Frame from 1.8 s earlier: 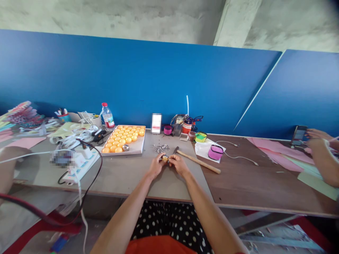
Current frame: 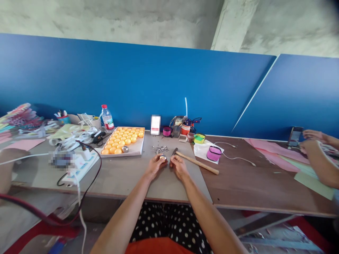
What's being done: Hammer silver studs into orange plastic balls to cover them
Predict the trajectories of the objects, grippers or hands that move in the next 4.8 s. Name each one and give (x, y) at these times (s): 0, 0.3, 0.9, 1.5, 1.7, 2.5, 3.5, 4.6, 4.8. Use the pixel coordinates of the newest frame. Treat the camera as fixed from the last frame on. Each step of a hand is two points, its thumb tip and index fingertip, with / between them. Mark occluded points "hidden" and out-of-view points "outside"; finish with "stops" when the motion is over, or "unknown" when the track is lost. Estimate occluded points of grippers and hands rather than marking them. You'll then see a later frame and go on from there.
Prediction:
hammer with wooden handle: (195, 162) (195, 162) (195, 162) (196, 162) (196, 163) (185, 160) stops
right hand: (171, 158)/(172, 160) (171, 158)/(171, 161) (170, 159)/(170, 162) (185, 159)/(184, 155) (186, 158)/(184, 156) (179, 158)/(176, 155) stops

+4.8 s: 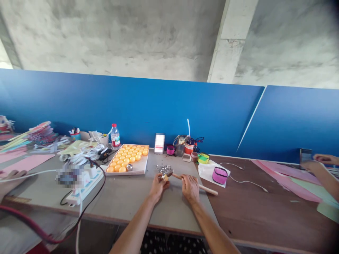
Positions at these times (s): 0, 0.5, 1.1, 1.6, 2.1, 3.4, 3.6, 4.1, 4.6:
orange plastic ball with silver studs: (166, 179) (165, 177) (165, 177) (162, 177) (163, 178) (162, 173) stops
hammer with wooden handle: (192, 183) (192, 181) (191, 181) (190, 182) (190, 182) (191, 181) (191, 181) (189, 182) (199, 182)
left hand: (168, 177)/(164, 175) (169, 179)/(166, 174) (168, 177)/(165, 175) (167, 176)/(164, 175) (167, 176)/(165, 176) (162, 172)/(164, 176) (161, 171)/(163, 176) stops

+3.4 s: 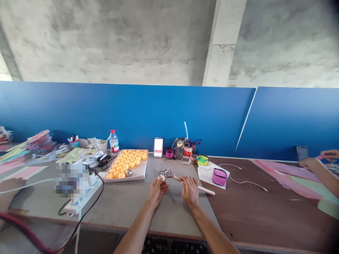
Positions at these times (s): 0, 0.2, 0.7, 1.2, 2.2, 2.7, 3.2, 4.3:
hammer with wooden handle: (191, 184) (190, 184) (188, 186) (199, 185) (202, 191) stops
left hand: (162, 177)/(164, 181) (161, 176)/(163, 180) (158, 176)/(163, 181) (158, 176)/(162, 179) (159, 177)/(158, 175) (161, 178)/(160, 175) (161, 178)/(161, 176) (167, 181)/(164, 176)
right hand: (183, 182)/(179, 180) (182, 183)/(178, 181) (181, 183)/(177, 181) (188, 180)/(186, 178) (168, 184)/(165, 180) (171, 181)/(169, 182) (172, 180)/(171, 181) (169, 182)/(169, 182)

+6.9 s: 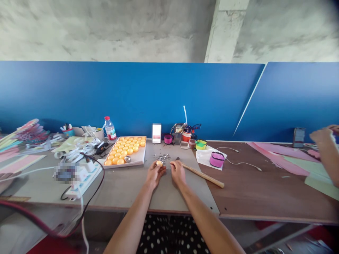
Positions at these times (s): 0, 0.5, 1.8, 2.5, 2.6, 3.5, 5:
right hand: (172, 165)/(170, 164) (169, 169)/(168, 171) (168, 166)/(168, 167) (168, 166)/(169, 168) (168, 166)/(169, 168) (168, 166)/(170, 168) (185, 167)/(183, 165)

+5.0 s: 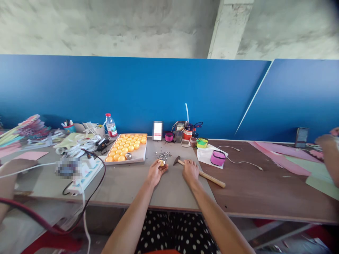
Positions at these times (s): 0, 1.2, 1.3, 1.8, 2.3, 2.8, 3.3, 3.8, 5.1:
hammer with wooden handle: (199, 172) (187, 167) (187, 166) (187, 165) (186, 166) (185, 166) (188, 165) (188, 164) (200, 167)
right hand: (186, 165)/(184, 163) (178, 165)/(174, 161) (177, 166)/(173, 163) (178, 165)/(174, 161) (177, 165)/(173, 162) (177, 165)/(173, 162) (179, 164)/(176, 160) (179, 164)/(176, 160) (185, 162)/(182, 161)

